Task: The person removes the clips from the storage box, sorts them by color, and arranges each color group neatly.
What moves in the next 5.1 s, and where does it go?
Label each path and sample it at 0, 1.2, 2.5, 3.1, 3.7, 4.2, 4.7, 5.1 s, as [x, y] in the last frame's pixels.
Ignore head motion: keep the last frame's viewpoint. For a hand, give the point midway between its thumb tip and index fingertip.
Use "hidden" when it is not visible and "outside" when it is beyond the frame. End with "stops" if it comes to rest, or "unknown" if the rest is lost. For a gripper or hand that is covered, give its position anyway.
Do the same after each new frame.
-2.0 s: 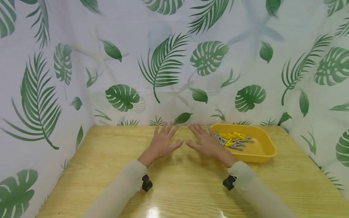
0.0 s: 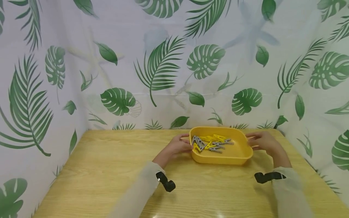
yellow plastic storage box: [221, 145] [190, 145] stops
gray clothes clip: hidden [191, 143] [191, 143] [191, 143] [187, 140] [153, 127] [123, 130] [115, 135]
left hand: [196, 138] [167, 138] [191, 145] [190, 146] [190, 138] [161, 126] [132, 129] [125, 135]
right hand: [246, 136] [218, 136] stops

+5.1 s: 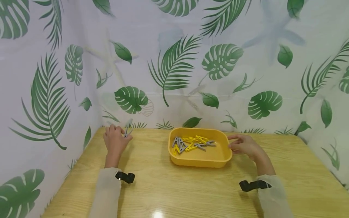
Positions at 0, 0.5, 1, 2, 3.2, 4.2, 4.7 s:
gray clothes clip: [127, 133] [126, 138] [124, 140] hidden [124, 141] stops
gray clothes clip: [201, 147] [201, 147] [201, 147] [201, 147] [201, 147] [204, 149] [208, 148]
left hand: [137, 133] [135, 137] [133, 138] [143, 127] [202, 142] [204, 145] [208, 144]

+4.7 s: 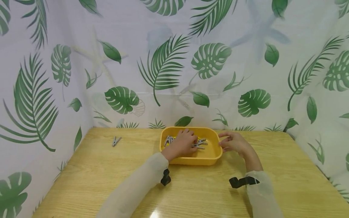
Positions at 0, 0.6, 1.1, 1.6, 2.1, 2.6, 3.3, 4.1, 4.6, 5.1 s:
gray clothes clip: [197, 146] [187, 126] [152, 122] [129, 130] [124, 137] [123, 139] stops
left hand: [200, 143] [189, 127] [158, 123] [138, 130] [133, 135] [132, 138] [130, 141] [133, 135] [164, 130] [179, 144]

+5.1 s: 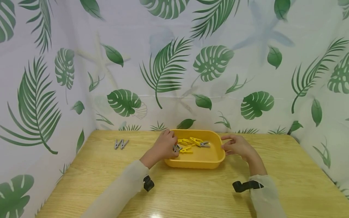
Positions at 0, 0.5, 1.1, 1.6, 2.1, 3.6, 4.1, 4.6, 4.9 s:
gray clothes clip: [177, 149] [177, 149] [177, 149] [179, 148] [179, 145] [130, 141] stops
left hand: [181, 146] [180, 149] [180, 150] [181, 149] [181, 145] [136, 141] [137, 143] stops

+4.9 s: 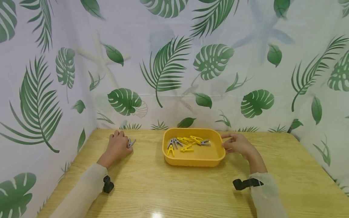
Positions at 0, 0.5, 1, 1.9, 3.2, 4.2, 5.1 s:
gray clothes clip: [177, 142] [177, 142] [177, 142] [177, 142] [180, 148] [171, 131] [138, 138]
left hand: [137, 144] [143, 139] [167, 132] [181, 137] [181, 143] [174, 130] [144, 137]

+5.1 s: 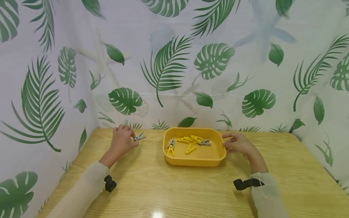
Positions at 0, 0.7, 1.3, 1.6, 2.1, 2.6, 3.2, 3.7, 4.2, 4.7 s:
left hand: [145, 137] [143, 143] [143, 144] [144, 144] [147, 141] [163, 132] [201, 135] [208, 140] [205, 141] [204, 143]

